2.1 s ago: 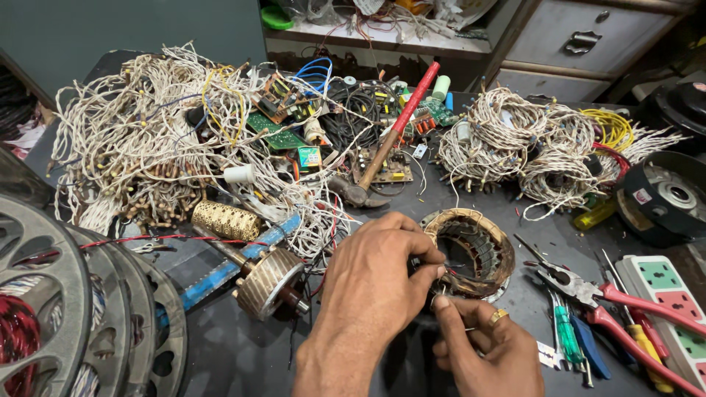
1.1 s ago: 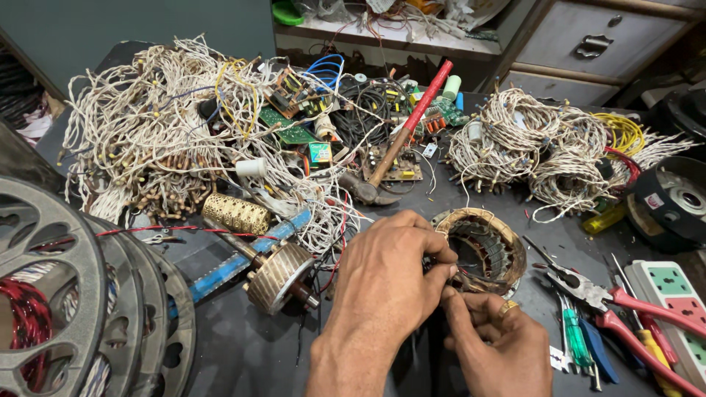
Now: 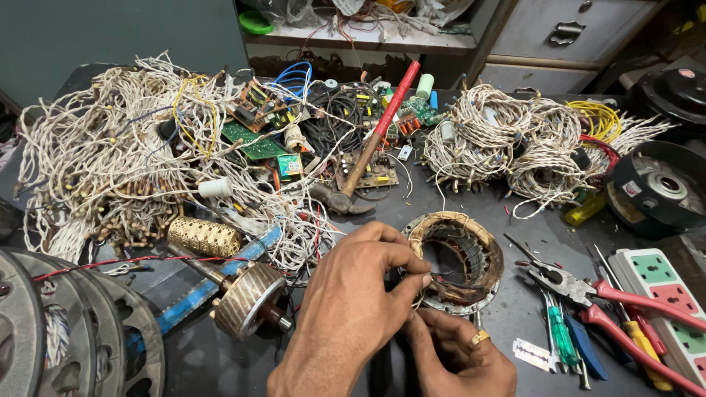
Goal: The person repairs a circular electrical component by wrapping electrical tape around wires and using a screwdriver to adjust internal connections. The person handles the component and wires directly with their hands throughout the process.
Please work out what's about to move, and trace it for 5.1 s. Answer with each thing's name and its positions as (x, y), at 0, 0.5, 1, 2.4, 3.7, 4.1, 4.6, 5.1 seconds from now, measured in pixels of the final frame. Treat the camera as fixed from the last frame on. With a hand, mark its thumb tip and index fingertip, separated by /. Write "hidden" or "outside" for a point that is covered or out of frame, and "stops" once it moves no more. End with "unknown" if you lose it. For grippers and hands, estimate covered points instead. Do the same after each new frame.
round motor stator with lead wires: (452, 262) (451, 265) (445, 258) (439, 277) stops
green-handled screwdriver: (560, 333) (560, 333) (549, 317) (519, 327) (499, 327) stops
left hand: (421, 282)/(422, 266) (422, 284)/(421, 272) (418, 278)/(417, 265) (407, 273)/(413, 270) (402, 276)/(415, 271) (406, 276)/(416, 271) (405, 274)/(413, 269) (395, 282)/(412, 276)
right hand: (412, 322)/(422, 312) (458, 334)/(468, 331) (551, 349)/(582, 333) (552, 337)/(550, 318) (519, 350)/(523, 330) (516, 352)/(517, 326) (517, 348)/(519, 322) (521, 348)/(521, 324)

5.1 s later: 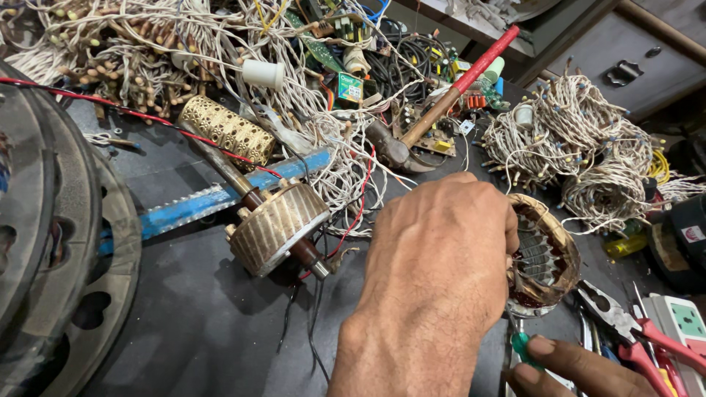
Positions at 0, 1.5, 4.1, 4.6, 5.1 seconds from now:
round motor stator with lead wires: (535, 254) (540, 257) (461, 253) (492, 226) (486, 230)
right hand: (533, 378)/(539, 352) (538, 369)/(544, 351) (499, 285)/(534, 289) (534, 274)/(555, 273) (515, 270)/(541, 272)

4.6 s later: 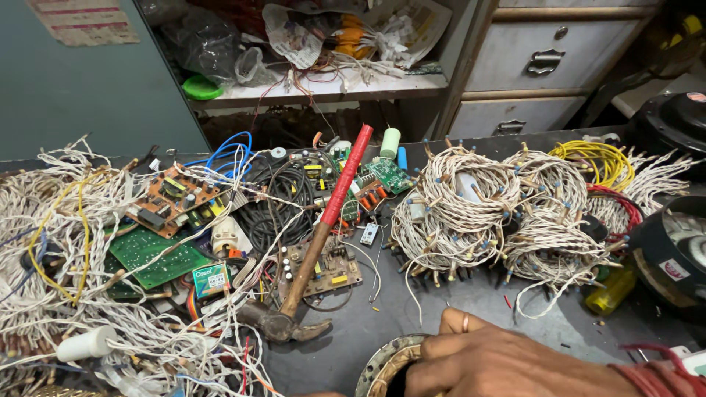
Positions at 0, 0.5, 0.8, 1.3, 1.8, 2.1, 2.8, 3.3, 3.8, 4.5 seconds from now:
round motor stator with lead wires: (397, 375) (396, 377) (396, 386) outside outside outside outside outside outside outside
right hand: outside outside outside outside outside outside outside outside outside/(464, 391) outside

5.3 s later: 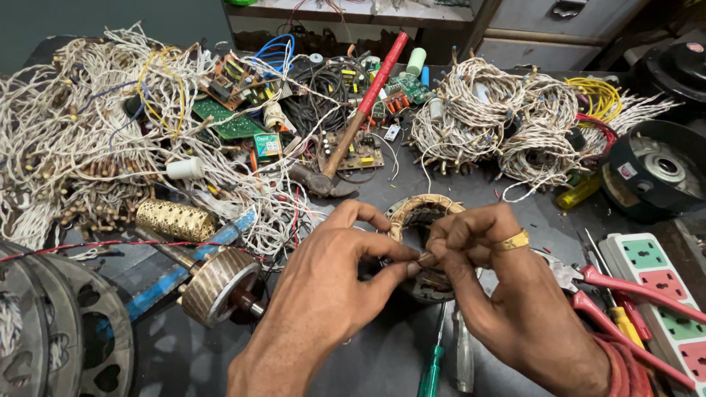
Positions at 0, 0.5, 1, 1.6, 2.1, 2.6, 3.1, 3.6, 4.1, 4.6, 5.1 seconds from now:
round motor stator with lead wires: (427, 243) (428, 247) (425, 234) (414, 259) (427, 240) stops
thin white binding thread: (424, 261) (423, 263) (428, 247) (416, 263) (408, 274) (413, 266) (410, 277) (414, 275) (421, 266) stops
left hand: (406, 271)/(409, 249) (405, 270)/(405, 253) (405, 270)/(400, 231) (340, 272)/(347, 255) (398, 272)/(397, 255) (408, 275)/(412, 254) (404, 276)/(411, 254) (394, 266)/(409, 240) (392, 252)/(392, 237) (394, 247)/(398, 229) (402, 239)/(408, 221)
right hand: (444, 259)/(455, 239) (450, 270)/(475, 248) (457, 232)/(484, 214) unknown

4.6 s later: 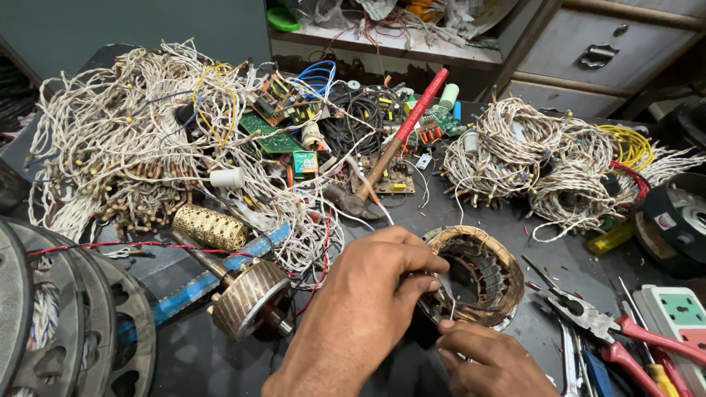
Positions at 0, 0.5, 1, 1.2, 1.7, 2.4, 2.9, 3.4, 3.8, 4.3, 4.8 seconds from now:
left hand: (434, 285)/(438, 267) (443, 278)/(449, 260) (445, 281)/(439, 265) (440, 282)/(430, 274) (439, 290)/(428, 287) (434, 305)/(432, 294) (441, 308)/(433, 296) (438, 309)/(427, 305) (447, 315)/(426, 307) (441, 315)/(422, 308) (438, 316)/(417, 306)
right hand: (438, 354)/(453, 363) (448, 347)/(464, 352) (491, 309)/(518, 297) (476, 317)/(507, 292) (465, 325)/(485, 297) (467, 321)/(480, 299) (473, 321)/(483, 291) (464, 320)/(488, 274) (459, 319)/(485, 268) (457, 324)/(480, 263) (459, 338)/(463, 254)

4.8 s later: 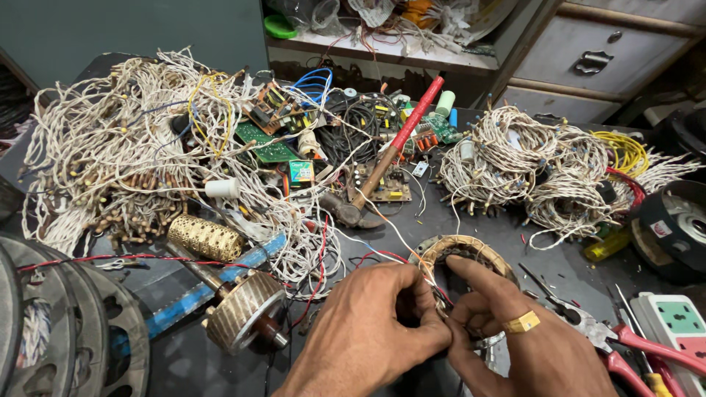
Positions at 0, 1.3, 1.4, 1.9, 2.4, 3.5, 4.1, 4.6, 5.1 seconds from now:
thin white binding thread: hidden hidden hidden (440, 311) (442, 315) (442, 312) (436, 296) (448, 316) (454, 305)
left hand: (435, 330)/(414, 319) (436, 328)/(417, 317) (438, 327)/(419, 317) (423, 315)/(412, 314) (429, 326)/(419, 322) (428, 323)/(401, 330) (435, 303)/(438, 287) (431, 320)/(441, 300) (439, 320)/(443, 299)
right hand: (458, 350)/(460, 265) (465, 336)/(475, 265) (464, 333)/(473, 264) (463, 338)/(465, 260) (462, 335)/(468, 253) (461, 337)/(477, 245) (464, 331)/(456, 304) (454, 339)/(446, 322) (475, 301)/(470, 281)

